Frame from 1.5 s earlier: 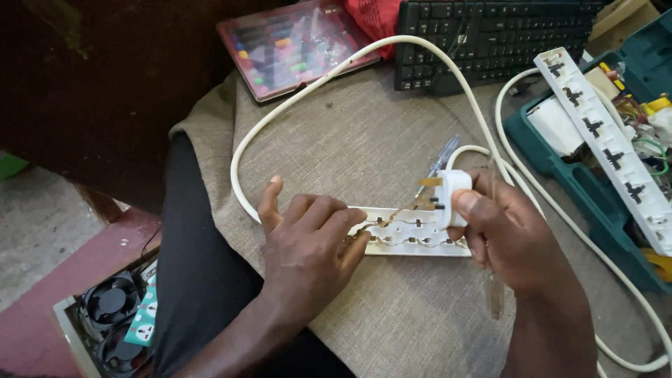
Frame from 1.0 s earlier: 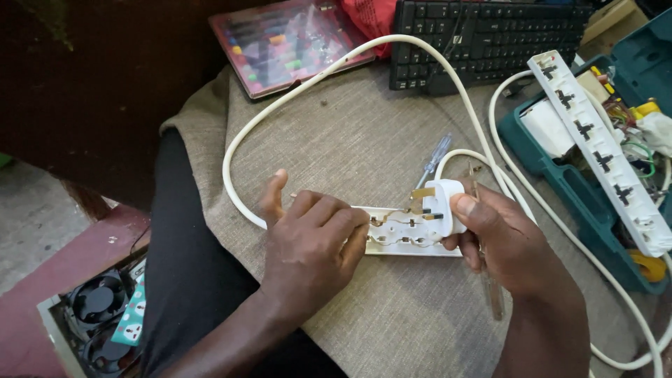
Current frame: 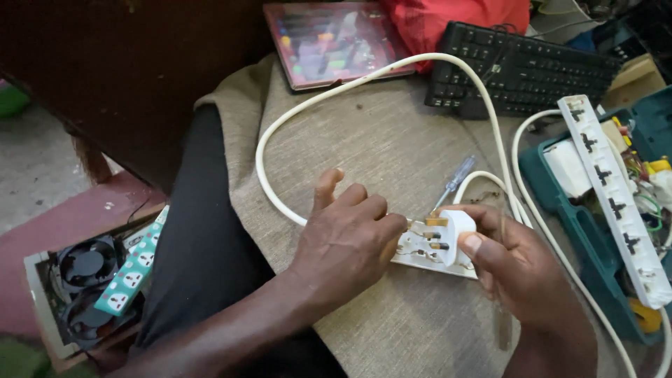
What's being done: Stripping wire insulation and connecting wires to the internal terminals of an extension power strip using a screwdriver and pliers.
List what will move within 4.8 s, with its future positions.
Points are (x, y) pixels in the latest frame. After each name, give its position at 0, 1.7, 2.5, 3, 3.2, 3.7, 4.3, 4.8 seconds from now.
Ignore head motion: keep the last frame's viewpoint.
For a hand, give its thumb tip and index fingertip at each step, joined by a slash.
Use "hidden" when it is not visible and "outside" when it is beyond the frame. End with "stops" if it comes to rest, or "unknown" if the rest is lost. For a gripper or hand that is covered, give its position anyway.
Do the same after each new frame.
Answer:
white three-pin plug with cord: (454, 236) hidden (441, 243) (442, 214) (457, 204) outside outside (444, 228)
long clear-handled screwdriver: (503, 289) outside (477, 294) (471, 263) (482, 269) outside outside (505, 280)
thin brass contact strip: (413, 222) (410, 221) (405, 216) (401, 218) (405, 218) (412, 217) (435, 231) (410, 239)
left hand: (395, 228)/(390, 233) (397, 225)/(398, 225) (400, 223)/(415, 208) (393, 221)/(405, 207) (402, 216)/(404, 204) (381, 220)/(383, 235) (402, 233)/(403, 243) (406, 248)/(403, 237)
right hand: (466, 237)/(443, 219) outside (451, 239)/(439, 213) (453, 198)/(438, 221) (474, 189)/(451, 199) outside outside (447, 223)/(445, 222)

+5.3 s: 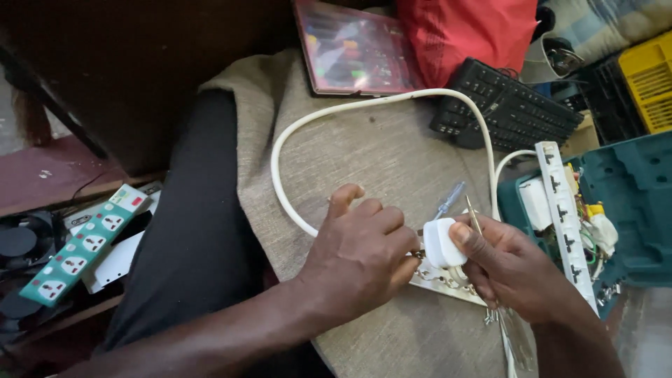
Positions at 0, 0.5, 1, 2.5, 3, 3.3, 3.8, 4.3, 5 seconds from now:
white three-pin plug with cord: (443, 243) (448, 244) (445, 245) (469, 202) (471, 213) (472, 215) (468, 221) (430, 240) (427, 235)
long clear-handled screwdriver: (494, 289) (501, 290) (498, 295) (490, 264) (496, 269) (498, 272) (497, 275) (476, 297) (468, 292)
left hand: (417, 252)/(406, 248) (421, 246)/(404, 247) (422, 239)/(404, 249) (413, 246)/(400, 252) (415, 247)/(410, 249) (418, 245)/(412, 248) (416, 245)/(409, 240) (408, 243)/(404, 242) (411, 239)/(400, 240)
right hand: (454, 230)/(440, 248) (462, 233)/(448, 244) (459, 231)/(440, 249) (493, 201)/(480, 196) (503, 214)/(471, 204) (505, 215)/(471, 205) (497, 217)/(463, 205) (451, 231)/(427, 230) (448, 226)/(424, 224)

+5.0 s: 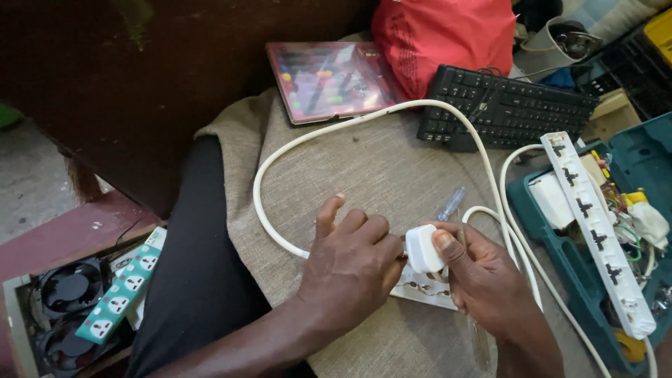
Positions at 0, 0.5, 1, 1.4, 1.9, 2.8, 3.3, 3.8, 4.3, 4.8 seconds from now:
white three-pin plug with cord: (423, 248) (415, 243) (456, 225) (462, 226) (438, 231) (437, 232) (435, 234) (445, 235) (419, 239) (417, 238)
long clear-handled screwdriver: (471, 305) (459, 296) (473, 294) (489, 295) (477, 292) (477, 293) (478, 292) (486, 294) (464, 298) (460, 288)
left hand: (400, 254)/(390, 256) (397, 246)/(388, 249) (399, 248)/(391, 246) (401, 257)/(393, 253) (396, 255)/(390, 253) (401, 253)/(394, 251) (398, 252)/(392, 253) (403, 255)/(392, 251) (405, 247)/(393, 249) (404, 239)/(389, 245)
right hand: (440, 237)/(420, 236) (432, 233)/(414, 226) (479, 218)/(453, 215) (488, 220)/(461, 222) (465, 225)/(436, 220) (465, 225)/(437, 218) (460, 226)/(436, 219) (469, 227)/(443, 225) (442, 229)/(421, 223) (438, 227)/(419, 223)

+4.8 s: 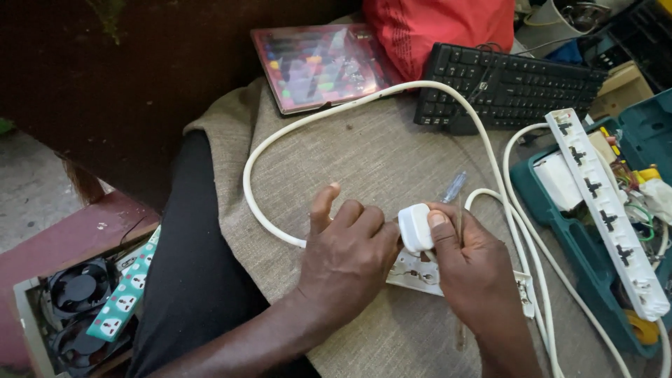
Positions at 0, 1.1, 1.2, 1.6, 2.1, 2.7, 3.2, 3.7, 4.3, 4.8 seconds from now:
white three-pin plug with cord: (416, 228) (504, 208) (492, 214) (487, 220) (495, 222) (514, 227) (590, 245) outside (379, 150) (378, 148)
long clear-handled screwdriver: (461, 278) (525, 286) (525, 287) (527, 298) (534, 296) (552, 299) (585, 329) (665, 293) (429, 107) (490, 267)
thin brass contact strip: hidden (397, 240) (401, 237) (421, 224) (444, 217) (454, 220) hidden hidden hidden (451, 264)
left hand: (401, 231)/(386, 238) (400, 249)/(387, 239) (401, 252)/(388, 240) (416, 242)/(396, 220) (423, 217)/(412, 229) (439, 222)/(422, 227) (410, 216)/(410, 220) (436, 244)/(419, 251) (426, 263)/(422, 264) (442, 266)/(435, 260)
right hand: (436, 217)/(417, 213) (511, 210)/(488, 214) (499, 218)/(483, 224) (492, 227)/(474, 216) (501, 228)/(485, 227) (523, 236)/(503, 232) (621, 255)/(576, 226) outside (398, 144)/(417, 129) (468, 265)/(461, 254)

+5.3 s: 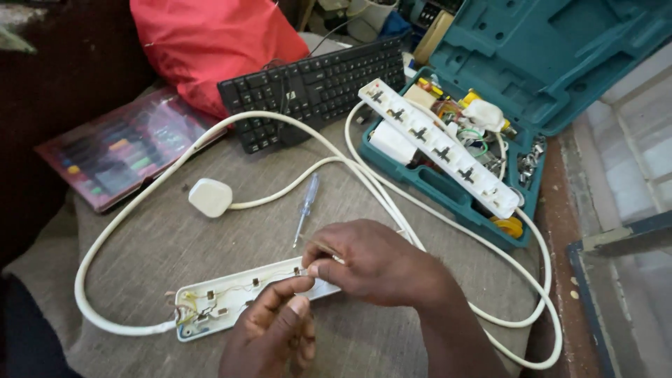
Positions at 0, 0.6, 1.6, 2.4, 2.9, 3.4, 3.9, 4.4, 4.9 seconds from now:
long clear-handled screwdriver: (334, 256) (333, 248) (352, 253) (346, 256) (358, 214) (333, 216) (315, 217) (300, 218) (301, 216)
thin brass contact strip: (304, 272) (300, 278) (299, 285) (294, 285) hidden hidden hidden hidden hidden
red cloth bag: (215, 44) (215, 44) (215, 44) (215, 44) (215, 44) (215, 44) (215, 44) (232, 37) (229, 39)
left hand: (303, 301)/(313, 285) (308, 285)/(310, 276) (313, 291)/(314, 282) (315, 289)/(316, 279) (294, 287)/(313, 274) unknown
right hand: (314, 267)/(311, 269) (315, 273)/(318, 267) (339, 277)/(335, 281) (327, 277)/(330, 287) (330, 229)/(331, 228) (309, 210)/(312, 207) (315, 225)/(320, 219) (310, 223)/(319, 219) (318, 217)/(317, 214)

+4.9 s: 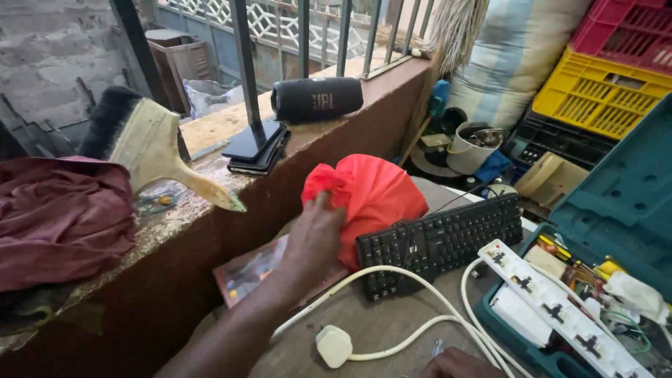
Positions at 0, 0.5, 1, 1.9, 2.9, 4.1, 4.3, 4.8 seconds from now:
long clear-handled screwdriver: outside outside (404, 377) (404, 373) outside outside outside hidden
red cloth bag: (368, 200) (361, 196) (372, 200) (379, 200) (357, 212) (349, 208) (352, 212) (355, 211)
black computer keyboard: (441, 242) (441, 242) (441, 242) (469, 247) (465, 236) stops
left hand: (333, 231)/(340, 225) (334, 200)/(317, 200) (355, 221)/(339, 184) (393, 194)/(361, 204) (317, 165)/(326, 155) (336, 244)/(337, 227) (338, 243)/(344, 221) (321, 223)/(325, 207)
right hand: outside outside outside outside (400, 210)/(398, 202) (387, 242)/(385, 228) (388, 252)/(380, 213) (386, 254)/(381, 194)

